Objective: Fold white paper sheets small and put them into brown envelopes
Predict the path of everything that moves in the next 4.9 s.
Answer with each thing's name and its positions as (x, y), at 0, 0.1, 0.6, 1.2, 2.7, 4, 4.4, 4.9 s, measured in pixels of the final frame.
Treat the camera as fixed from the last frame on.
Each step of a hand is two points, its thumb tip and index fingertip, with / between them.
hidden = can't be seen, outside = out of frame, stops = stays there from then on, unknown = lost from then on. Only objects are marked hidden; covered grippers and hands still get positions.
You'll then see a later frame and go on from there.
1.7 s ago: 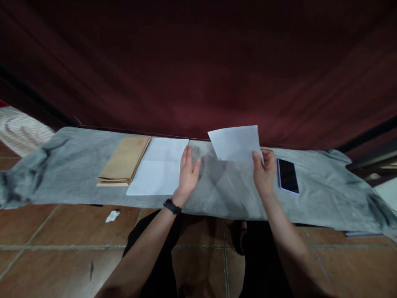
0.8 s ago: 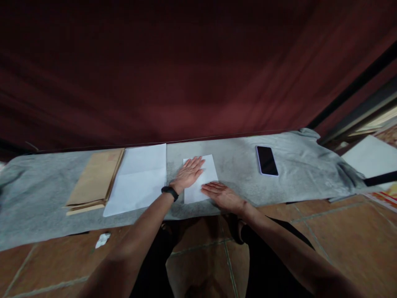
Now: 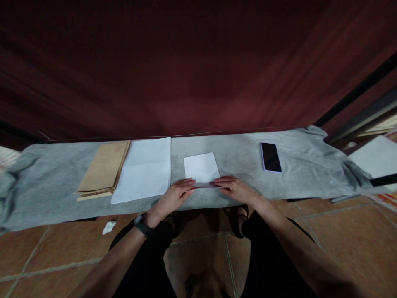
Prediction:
folded white paper sheet: (202, 172) (202, 171) (201, 168) (201, 166) (198, 166) (199, 163) stops
left hand: (193, 192)/(198, 187) (192, 187)/(196, 184) (188, 170)/(189, 174) (187, 163)/(185, 163) (188, 163)/(186, 161) (198, 175)/(204, 168) (194, 174)/(202, 169) (202, 165)/(199, 156)
right hand: (219, 190)/(212, 186) (220, 184)/(216, 184) (217, 167)/(217, 172) (213, 160)/(217, 163) (202, 170)/(205, 158) (206, 165)/(205, 158) (199, 167)/(199, 160) (203, 169)/(200, 159)

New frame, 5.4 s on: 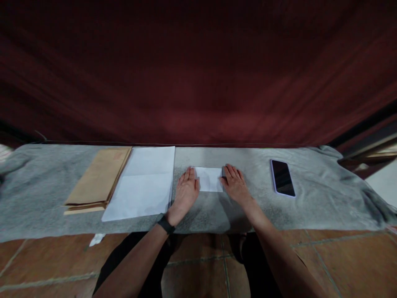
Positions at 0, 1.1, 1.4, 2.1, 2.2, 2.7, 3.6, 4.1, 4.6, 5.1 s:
left hand: (196, 180)/(194, 169) (208, 194)/(205, 177) (204, 194)/(203, 179) (209, 203)/(209, 188) (204, 200)/(209, 189) (198, 196)/(206, 190) (199, 181)/(200, 171) (192, 176)/(198, 165) (195, 180)/(202, 171) (219, 200)/(218, 183)
right hand: (222, 179)/(224, 168) (214, 188)/(214, 174) (218, 186)/(220, 172) (215, 197)/(216, 180) (215, 197)/(216, 180) (213, 193)/(215, 179) (222, 175)/(220, 174) (225, 183)/(225, 185) stops

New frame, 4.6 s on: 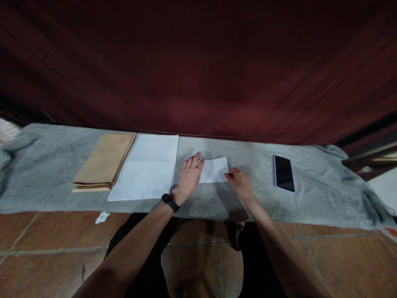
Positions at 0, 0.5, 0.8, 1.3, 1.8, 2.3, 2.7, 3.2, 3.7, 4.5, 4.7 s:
folded white paper sheet: (212, 171) (212, 170) (211, 171) (210, 170) (211, 171) (211, 171) (212, 171) (206, 153) (211, 169) (210, 174) (211, 174)
left hand: (197, 169)/(204, 161) (219, 190)/(219, 174) (217, 188)/(218, 173) (206, 181)/(205, 167) (202, 179)/(197, 164) (201, 176)/(198, 165) (200, 176)/(203, 174) (193, 158)/(192, 154) (190, 164)/(184, 161) (189, 173)/(191, 166) (205, 174)/(206, 163)
right hand: (226, 175)/(227, 177) (227, 175)/(228, 177) (221, 173)/(220, 166) (213, 183)/(216, 168) (223, 180)/(226, 167) (223, 179)/(225, 167) (223, 179)/(225, 166) (232, 160)/(227, 155) (229, 163)/(228, 166) (212, 174)/(212, 164) (213, 175)/(212, 164)

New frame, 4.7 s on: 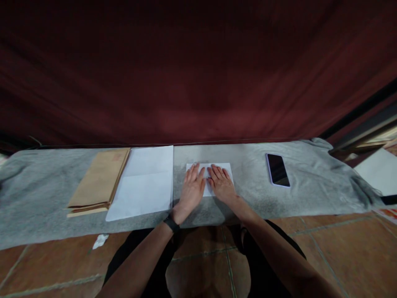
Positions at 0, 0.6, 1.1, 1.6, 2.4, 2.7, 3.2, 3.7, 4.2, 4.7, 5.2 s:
left hand: (203, 180)/(203, 169) (211, 182)/(205, 169) (206, 188)/(200, 175) (200, 198)/(197, 185) (209, 180)/(205, 168) (208, 179)/(203, 168) (206, 176)/(202, 165) (200, 177)/(194, 166) (216, 192)/(215, 177) (212, 190)/(212, 176) (199, 185)/(197, 171)
right hand: (211, 180)/(209, 170) (218, 177)/(220, 166) (222, 177)/(225, 166) (222, 176)/(225, 166) (217, 184)/(214, 173) (222, 178)/(220, 168) (212, 179)/(211, 169) (218, 179)/(218, 167) (220, 179)/(220, 167) (211, 188)/(211, 173) (219, 183)/(221, 169)

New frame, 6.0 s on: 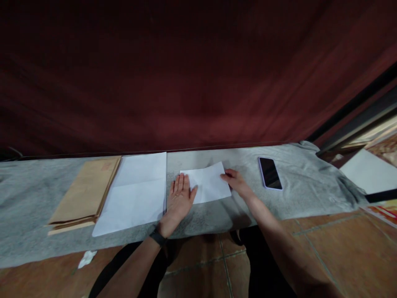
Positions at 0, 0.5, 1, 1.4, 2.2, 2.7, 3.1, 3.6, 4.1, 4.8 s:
folded white paper sheet: (206, 184) (202, 165) (194, 173) (207, 179) (204, 184) stops
left hand: (195, 189)/(188, 175) (192, 176)/(193, 165) (193, 177)/(194, 173) (188, 187)/(181, 175) (199, 188)/(197, 176) (205, 189)/(198, 175) (199, 189)/(192, 176) (209, 201)/(207, 187) (197, 188)/(192, 176) (200, 190)/(195, 177)
right hand: (220, 174)/(222, 176) (226, 158)/(220, 160) (213, 173)/(213, 172) (227, 176)/(224, 174) (207, 185)/(207, 174) (211, 184)/(212, 172) (221, 182)/(224, 171) (205, 187)/(203, 176) (212, 180)/(212, 169) (217, 180)/(218, 169)

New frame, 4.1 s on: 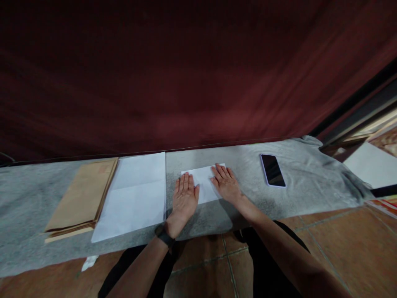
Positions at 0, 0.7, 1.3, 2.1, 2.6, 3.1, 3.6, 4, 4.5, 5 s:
folded white paper sheet: (206, 184) (207, 184) (209, 185) (209, 188) (197, 178) (199, 183) (200, 183) (200, 181) (199, 177) (200, 178)
right hand: (213, 179)/(213, 168) (218, 179)/(219, 167) (200, 203)/(199, 186) (199, 218)/(195, 198) (213, 197)/(200, 189) (215, 200)/(206, 198) (216, 194)/(214, 197) (216, 184)/(217, 189) (214, 176)/(215, 178) (213, 174)/(216, 170)

